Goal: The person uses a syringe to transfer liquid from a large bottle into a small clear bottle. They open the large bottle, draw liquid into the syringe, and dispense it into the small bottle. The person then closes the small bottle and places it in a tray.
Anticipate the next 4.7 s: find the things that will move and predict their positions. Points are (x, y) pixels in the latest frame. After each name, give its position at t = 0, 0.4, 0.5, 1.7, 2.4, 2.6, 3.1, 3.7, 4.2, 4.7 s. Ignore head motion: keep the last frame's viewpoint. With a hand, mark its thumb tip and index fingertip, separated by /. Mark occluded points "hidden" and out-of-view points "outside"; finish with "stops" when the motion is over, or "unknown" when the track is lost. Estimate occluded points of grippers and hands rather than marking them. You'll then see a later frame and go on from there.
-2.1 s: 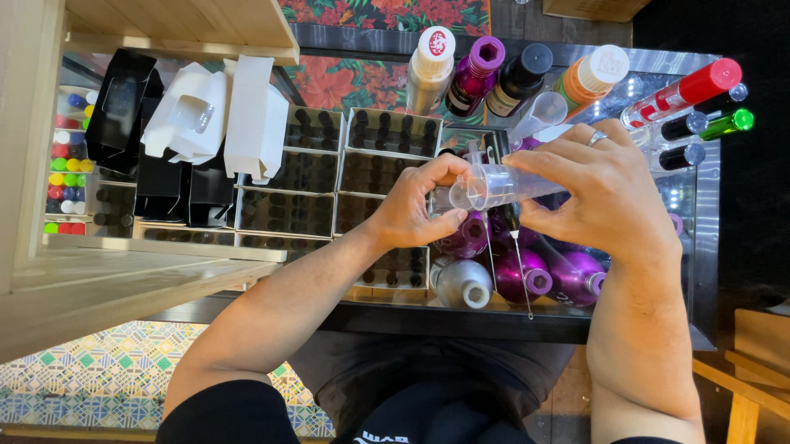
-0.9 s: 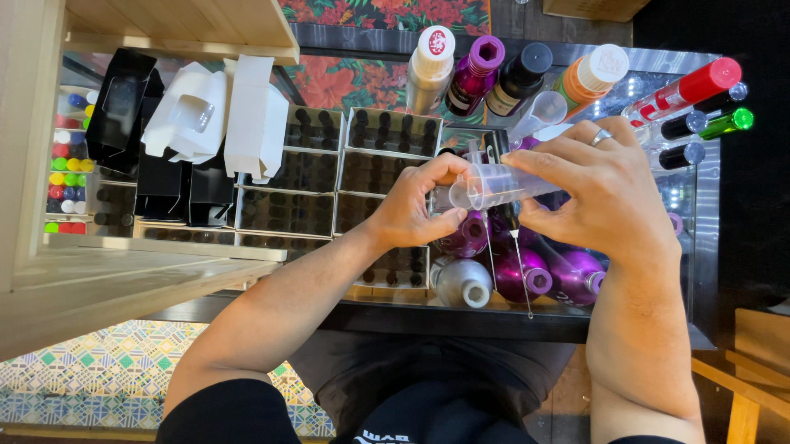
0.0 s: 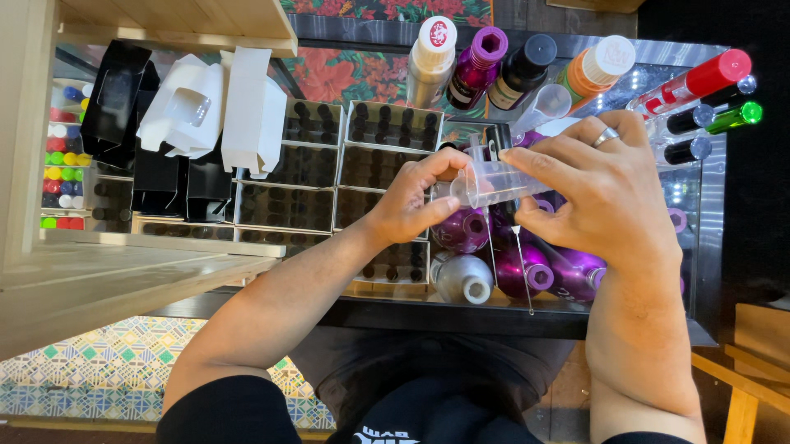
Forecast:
large clear measuring cylinder: (511, 180) (508, 180) (508, 180) (507, 180) (513, 172) (517, 160) (508, 148) (500, 129) (476, 133) (422, 111)
left hand: (461, 200)/(479, 184) (454, 189)/(481, 181) (455, 189)/(479, 180) (456, 188)/(482, 185) (450, 189)/(480, 178) (449, 193)/(482, 174) (418, 156)/(418, 125) (438, 148)/(439, 129) (462, 148)/(456, 109) (424, 136)/(407, 108)
right hand: (527, 184)/(508, 159) (527, 183)/(508, 158) (525, 184)/(507, 158) (528, 175)/(513, 164) (525, 184)/(519, 150) (527, 186)/(522, 123) (497, 175)/(522, 120) (483, 149)/(524, 106) (462, 150)/(497, 107) (473, 175)/(461, 144)

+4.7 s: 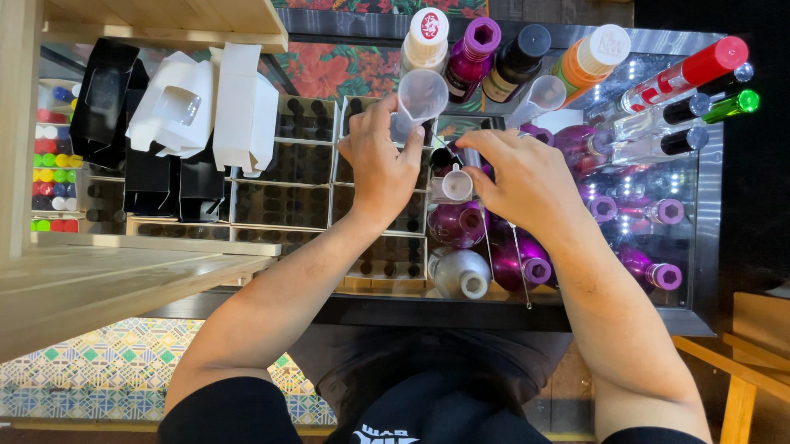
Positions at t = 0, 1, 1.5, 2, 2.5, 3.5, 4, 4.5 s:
small clear funnel: (457, 185) (457, 185) (460, 185) (482, 156) (493, 131) (451, 135) stops
left hand: (419, 131)/(401, 102) (466, 206)/(468, 162) (462, 201)/(462, 161) (463, 202)/(461, 168) (474, 208)/(465, 172) (479, 202)/(461, 176) (453, 208)/(453, 177) (446, 206)/(451, 180)
right hand: (468, 169)/(456, 138) (477, 178)/(459, 156) (466, 202)/(450, 152) (473, 168)/(471, 135) (493, 136)/(486, 108) (469, 139)/(458, 130) (478, 189)/(470, 156) (473, 180)/(470, 162)

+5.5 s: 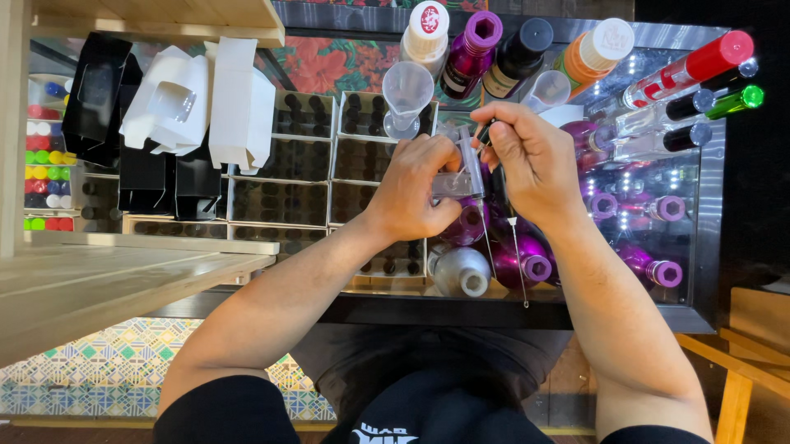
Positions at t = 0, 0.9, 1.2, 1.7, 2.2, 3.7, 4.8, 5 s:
small square glass bottle: (451, 184) (449, 188) (449, 189) (449, 190) (453, 189) (463, 184) (473, 189) (468, 188)
black spray pump with tube: (481, 133) hidden hidden (458, 188) (459, 184) (458, 181) hidden hidden
left hand: (449, 205)/(452, 176) (455, 202)/(456, 177) (463, 199)/(455, 172) (460, 201)/(454, 174) (460, 202)/(456, 176) (435, 166)/(446, 167) (469, 182)/(492, 172) (465, 185)/(475, 177)
right hand: (499, 124)/(480, 118) (460, 182)/(445, 181) (445, 195)/(445, 177) (453, 192)/(441, 182) (455, 194)/(450, 180) (462, 202)/(461, 167) (457, 202)/(487, 175) (465, 203)/(481, 175)

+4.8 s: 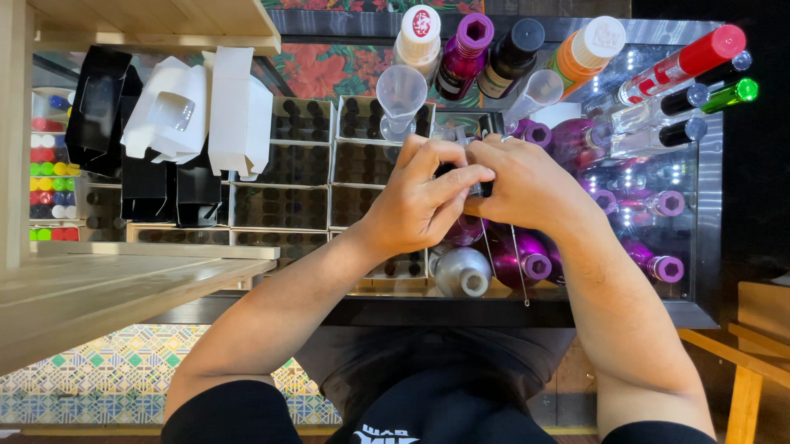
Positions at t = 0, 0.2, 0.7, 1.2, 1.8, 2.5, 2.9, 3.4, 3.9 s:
small square glass bottle: (470, 189) (466, 188) (460, 184) (450, 186) (421, 184) (332, 173) (315, 170) (296, 165) (296, 161)
black bottle cap: (446, 171) (455, 183) (458, 177) (451, 179) (419, 178) hidden hidden (281, 159) (282, 150)
left hand: (464, 182)/(487, 172) (461, 186)/(470, 177) (474, 260)/(481, 242) (476, 318)/(466, 296) (471, 295)/(467, 279) (466, 301)/(471, 282) (470, 300)/(467, 277) (468, 301)/(462, 281) (464, 301)/(466, 283)
right hand: (455, 202)/(484, 175) (463, 203)/(478, 174) (446, 193)/(431, 151) (450, 202)/(429, 164) (422, 202)/(405, 167) (327, 191)/(298, 153) (308, 190)/(274, 154) (289, 181)/(253, 143) (301, 187)/(268, 146)

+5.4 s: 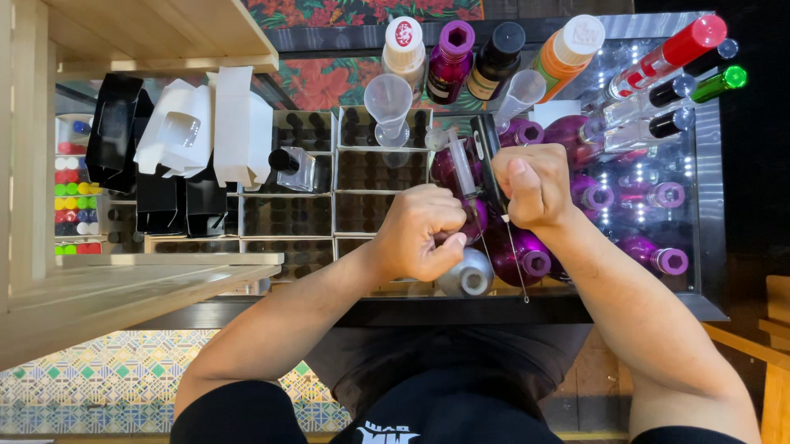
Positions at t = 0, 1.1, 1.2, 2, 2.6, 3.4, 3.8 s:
small clear measuring cylinder: (518, 97) (523, 96) (521, 97) (441, 184) (439, 178) (430, 173) (419, 175)
left hand: (472, 237)/(431, 246) (441, 172)/(428, 138) (444, 174)/(434, 141) (465, 193)/(459, 157) (381, 153)/(420, 142) (449, 177)/(434, 155) (428, 186)/(426, 176)
right hand: (512, 156)/(513, 198) (499, 116)/(528, 95) (496, 114)/(524, 100) (446, 186)/(448, 173) (428, 189)/(442, 174) (475, 160)/(468, 136) (436, 111)/(417, 67)

